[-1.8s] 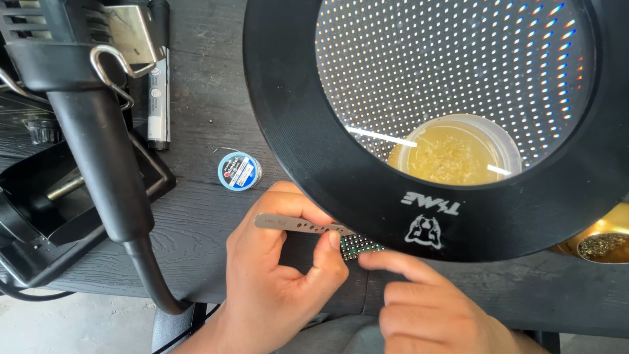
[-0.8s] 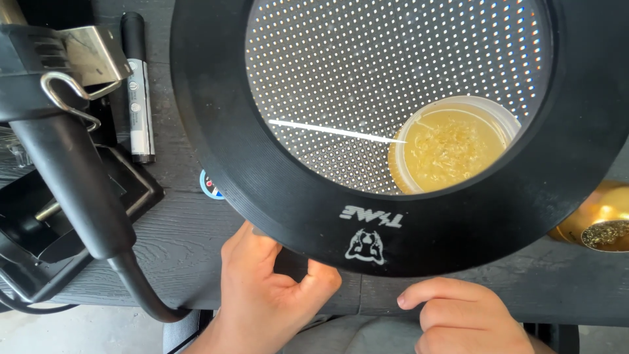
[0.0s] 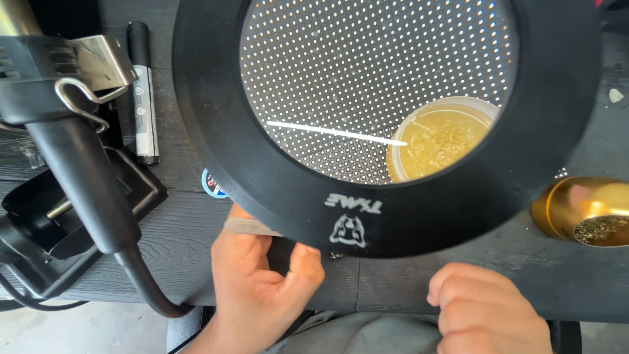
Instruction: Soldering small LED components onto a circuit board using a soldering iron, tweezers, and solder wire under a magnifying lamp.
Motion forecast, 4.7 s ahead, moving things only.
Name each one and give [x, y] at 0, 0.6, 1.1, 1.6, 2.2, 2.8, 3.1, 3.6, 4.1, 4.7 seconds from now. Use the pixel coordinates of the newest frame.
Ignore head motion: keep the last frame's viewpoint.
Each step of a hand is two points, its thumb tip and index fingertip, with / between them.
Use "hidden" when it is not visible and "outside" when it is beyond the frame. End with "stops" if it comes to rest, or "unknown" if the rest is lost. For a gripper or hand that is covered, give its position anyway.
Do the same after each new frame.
silver curved tweezers: [254, 227] [256, 223] [273, 224] [286, 219] [287, 203] [284, 198] stops
black tweezers: hidden [493, 288] [494, 273] [504, 288] [550, 315] stops
small dark gray ring spool: hidden [366, 225] [366, 225] [366, 225] [364, 228] [377, 245] [393, 264] [405, 261] [388, 241] [388, 230]
left hand: [305, 244]/[299, 228] [285, 260]/[285, 247] [305, 278]/[304, 262] [307, 254]/[316, 236] [256, 299]/[285, 259] [356, 318]/[361, 331] [376, 341]/outside [350, 351]/outside [351, 330]/[342, 353] [344, 311]/[342, 334]
right hand: [446, 345]/outside [459, 293]/[489, 289] [475, 285]/[510, 281] [492, 305]/[515, 288] [384, 290]/[368, 290] [390, 315]/[377, 314] [411, 348]/[402, 336] [422, 333]/[418, 334] [411, 309]/[395, 314] [411, 298]/[400, 297]

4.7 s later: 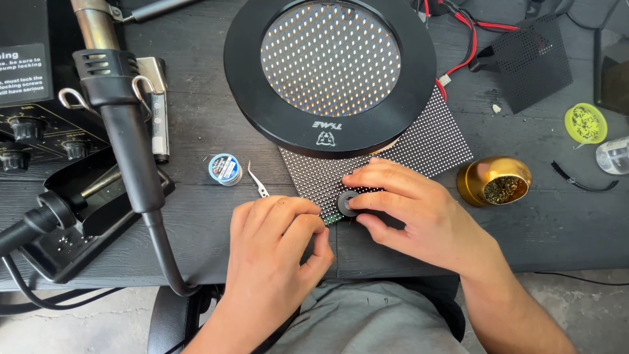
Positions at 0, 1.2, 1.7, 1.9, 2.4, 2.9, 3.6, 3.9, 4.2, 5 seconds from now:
blue solder wire spool: [225, 169] [225, 169] [225, 169] [225, 169] [225, 169] [219, 192] [390, 242] [387, 242] [379, 240] [374, 234]
black-handled soldering iron: [39, 220] hidden hidden hidden [17, 301] [109, 290] [244, 237] [242, 240] [247, 242] [249, 249]
right hand: [360, 212]/[352, 206] outside [619, 225]/[597, 221] [475, 288]/[479, 257] [259, 262]/[239, 203] [226, 235]/[195, 221] [385, 246]/[400, 231] [378, 239]/[391, 224] [370, 238]/[381, 219] [363, 234]/[374, 216]

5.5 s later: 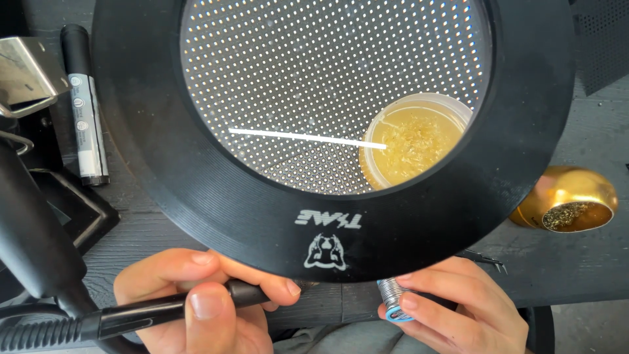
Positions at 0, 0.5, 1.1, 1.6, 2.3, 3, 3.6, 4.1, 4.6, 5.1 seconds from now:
black tweezers: [480, 259] [480, 259] [480, 259] [480, 259] [457, 259] [534, 275] hidden hidden hidden hidden
blue solder wire spool: [396, 299] [400, 300] [432, 295] [504, 243] [507, 234] stops
black-handled soldering iron: [232, 295] [231, 294] [233, 302] [232, 308] [241, 309] [242, 310] [249, 288] [245, 281] stops
left hand: [202, 282]/[200, 262] [201, 284]/[205, 258] [202, 288]/[199, 264] [197, 299]/[201, 269] [201, 297]/[203, 270] [208, 302]/[211, 271] [221, 280]/[217, 259] [216, 274]/[220, 249] [220, 276]/[219, 248] [222, 275]/[219, 246]
right hand: [386, 308]/[403, 297] [386, 312]/[408, 297] [412, 315]/[443, 282] [488, 245]/[519, 225] [475, 272]/[480, 253] [508, 317]/[512, 273] [421, 265]/[432, 256] [408, 259]/[423, 273] [407, 255]/[419, 251] [417, 257]/[439, 285]

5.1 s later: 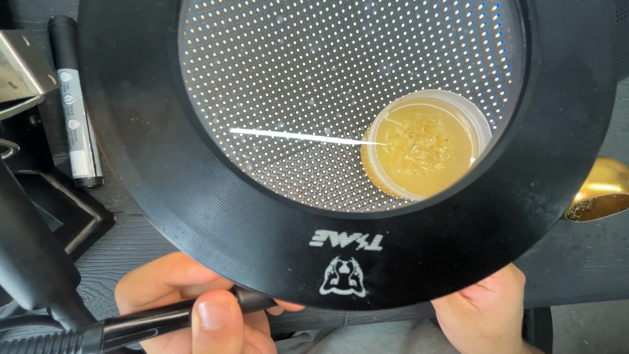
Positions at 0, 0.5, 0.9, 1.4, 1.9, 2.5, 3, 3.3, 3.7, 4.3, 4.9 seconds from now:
right hand: [418, 260]/[441, 290] [415, 259]/[430, 272] [414, 261]/[431, 262] [417, 259]/[433, 270] [411, 263]/[432, 274] [406, 263]/[426, 265] [408, 263]/[427, 264] [405, 264]/[424, 259] [407, 267]/[424, 265] [407, 268]/[423, 266] [407, 270]/[428, 275]

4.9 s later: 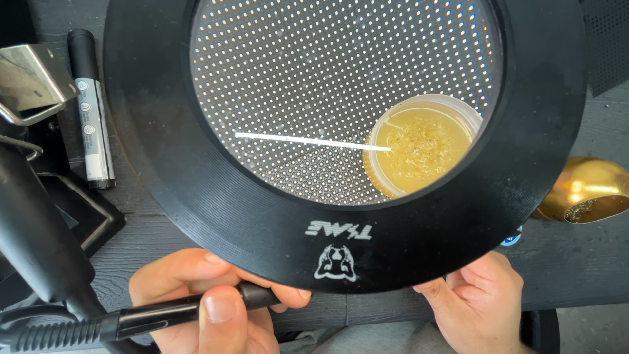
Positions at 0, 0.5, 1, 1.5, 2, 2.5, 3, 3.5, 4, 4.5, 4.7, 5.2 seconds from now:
black tweezers: hidden hidden hidden hidden hidden hidden hidden hidden [442, 274] [584, 324] outside outside
black-handled soldering iron: [248, 296] [248, 296] [245, 298] [244, 299] [246, 299] [247, 299] [246, 299] [243, 299] [238, 306] [303, 349] [350, 345] [448, 336]
left hand: [220, 287]/[217, 263] [218, 291]/[217, 261] [214, 288]/[218, 262] [212, 290]/[216, 264] [218, 288]/[216, 262] [218, 290]/[221, 261] [215, 291]/[219, 262] [213, 290]/[217, 261] [200, 301]/[206, 268] outside/[190, 326] unknown
right hand: [407, 270]/[428, 275] [406, 270]/[427, 279] [406, 269]/[420, 275] [406, 269]/[418, 275] [408, 271]/[418, 274] [407, 270]/[418, 273] [407, 270]/[417, 275] [408, 269]/[417, 273] [411, 270]/[416, 275] [540, 344]/[510, 309] outside/[605, 325] outside

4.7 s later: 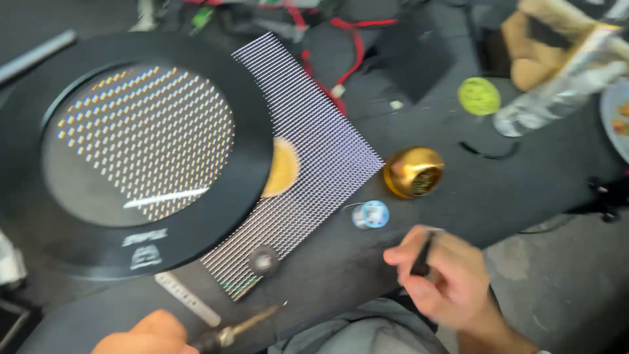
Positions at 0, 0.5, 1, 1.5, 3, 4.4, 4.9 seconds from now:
black tweezers: [423, 256] [468, 224] hidden hidden [447, 237] stops
small dark gray ring spool: [262, 261] [262, 261] [262, 261] [262, 261] [262, 261] [300, 277] [268, 264]
black-handled soldering iron: [218, 329] [317, 307] [416, 301] [524, 306] [464, 280] [362, 273] [356, 271]
gold soldering tip cleaner pot: [414, 172] [414, 172] [432, 185] [449, 203] [425, 151] stops
right hand: [411, 277]/[395, 256] [459, 235]/[476, 216] [448, 217]/[485, 157] [475, 244]/[531, 187] [464, 312]/[488, 294] [332, 295]/[341, 295] [328, 293]/[337, 293]

